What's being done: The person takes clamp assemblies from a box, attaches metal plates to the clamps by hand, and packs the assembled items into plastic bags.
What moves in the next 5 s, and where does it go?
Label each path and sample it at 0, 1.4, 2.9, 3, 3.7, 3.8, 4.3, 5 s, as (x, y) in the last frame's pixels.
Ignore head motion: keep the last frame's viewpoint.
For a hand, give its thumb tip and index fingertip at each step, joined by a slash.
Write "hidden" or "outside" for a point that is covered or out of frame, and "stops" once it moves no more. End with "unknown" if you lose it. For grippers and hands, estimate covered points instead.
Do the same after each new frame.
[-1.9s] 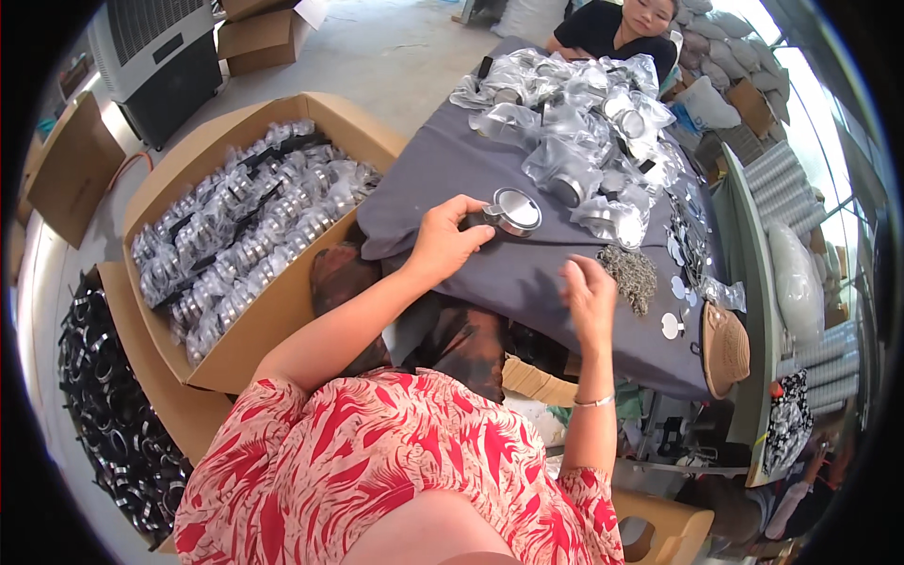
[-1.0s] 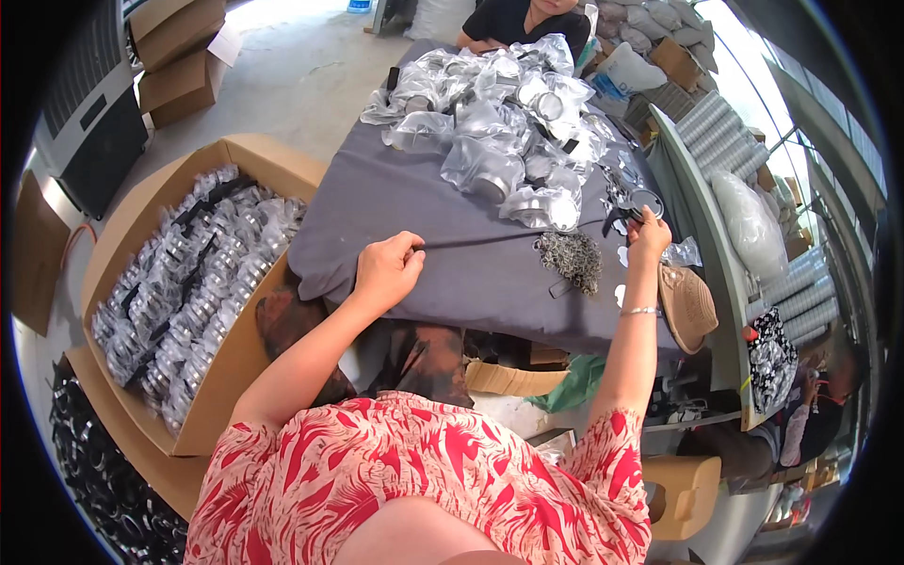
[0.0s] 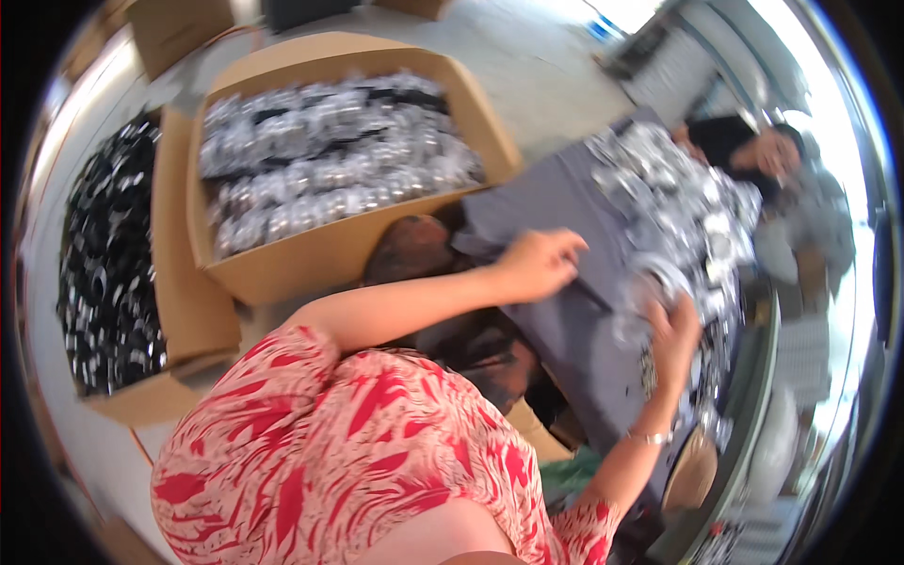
clamp assembly in clear plastic bag: (653, 291) (584, 283) (578, 279) (576, 278) (581, 296) (581, 295) (580, 281) (593, 271)
clamp assembly in clear plastic bag: hidden (650, 262) (584, 248) (582, 249) (595, 247) (598, 245) (607, 246) (583, 270)
left hand: (571, 269)/(582, 249) (583, 280)/(583, 265) (581, 243)/(577, 234) (583, 243)/(582, 219) (588, 267)/(582, 267) (587, 266)/(582, 265) (585, 249)/(578, 247) (586, 262)/(600, 242)
right hand: (654, 304)/(661, 309) (652, 277)/(647, 285) (571, 263)/(580, 256) (579, 263)/(585, 260) (587, 262)/(586, 253) (597, 257)/(590, 254) (601, 256)/(599, 256) (573, 274)/(575, 271)

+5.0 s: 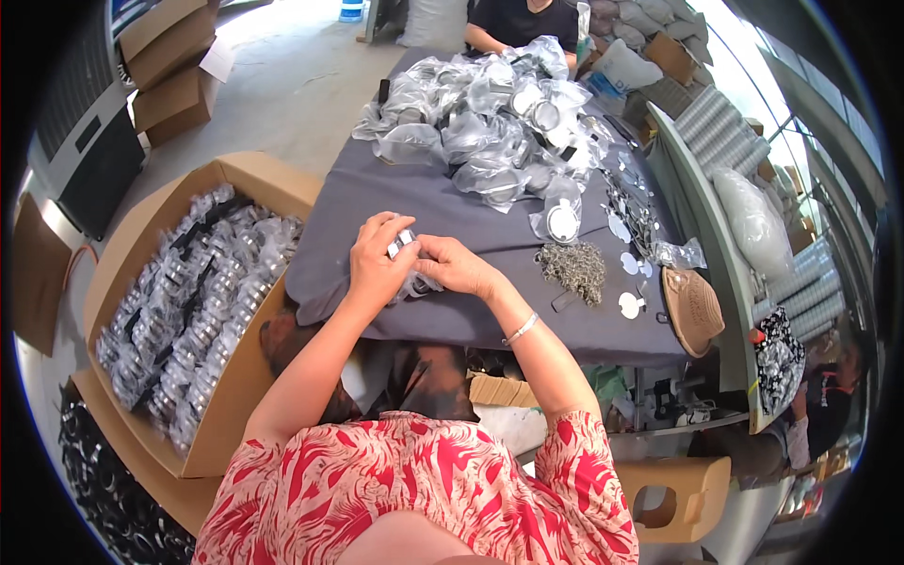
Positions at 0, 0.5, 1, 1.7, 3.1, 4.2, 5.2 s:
clamp assembly in clear plastic bag: (561, 218) (557, 200) (506, 194) (418, 239) (426, 244) (412, 246) (408, 245)
clamp assembly in clear plastic bag: (493, 184) (493, 184) (493, 184) (473, 179) (424, 227) (426, 239) (424, 236)
right hand: (413, 262)/(415, 256) (556, 217)/(553, 215) (516, 210)/(522, 204) (470, 178)/(477, 176) (456, 228)/(452, 220) (487, 235)/(475, 201) (436, 216)/(434, 216)

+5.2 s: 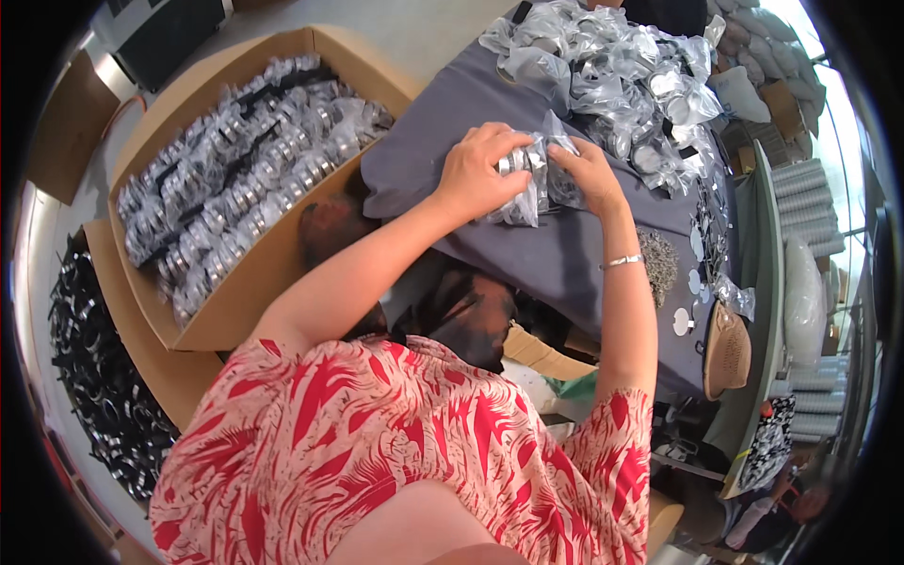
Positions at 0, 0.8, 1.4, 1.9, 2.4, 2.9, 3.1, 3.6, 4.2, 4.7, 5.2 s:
clamp assembly in clear plastic bag: (561, 167) (547, 169) (536, 171) (550, 171) (551, 173) (553, 175) (552, 175) (550, 175) (548, 175) (547, 173) (542, 171)
clamp assembly in clear plastic bag: (650, 160) (650, 160) (650, 160) (652, 155) (654, 151) (600, 179) (586, 190) (581, 191) (562, 163) (560, 169) (556, 169)
left hand: (520, 173)/(527, 144) (516, 172)/(525, 138) (519, 181)/(539, 147) (524, 181)/(541, 151) (523, 179)/(539, 149) (524, 178)/(540, 146) (524, 178)/(540, 146) (524, 179)/(540, 146) (524, 181)/(540, 146) (522, 181)/(540, 146) (511, 186)/(520, 126)
right hand: (547, 154)/(543, 153) (516, 147)/(511, 145) (546, 155)/(528, 149) (607, 140)/(631, 138) (644, 152)/(648, 154) (622, 178)/(621, 161) (603, 202)/(596, 180) (592, 186)/(591, 181) (561, 171)/(565, 150) (553, 160)/(545, 164) (538, 177)/(531, 165)

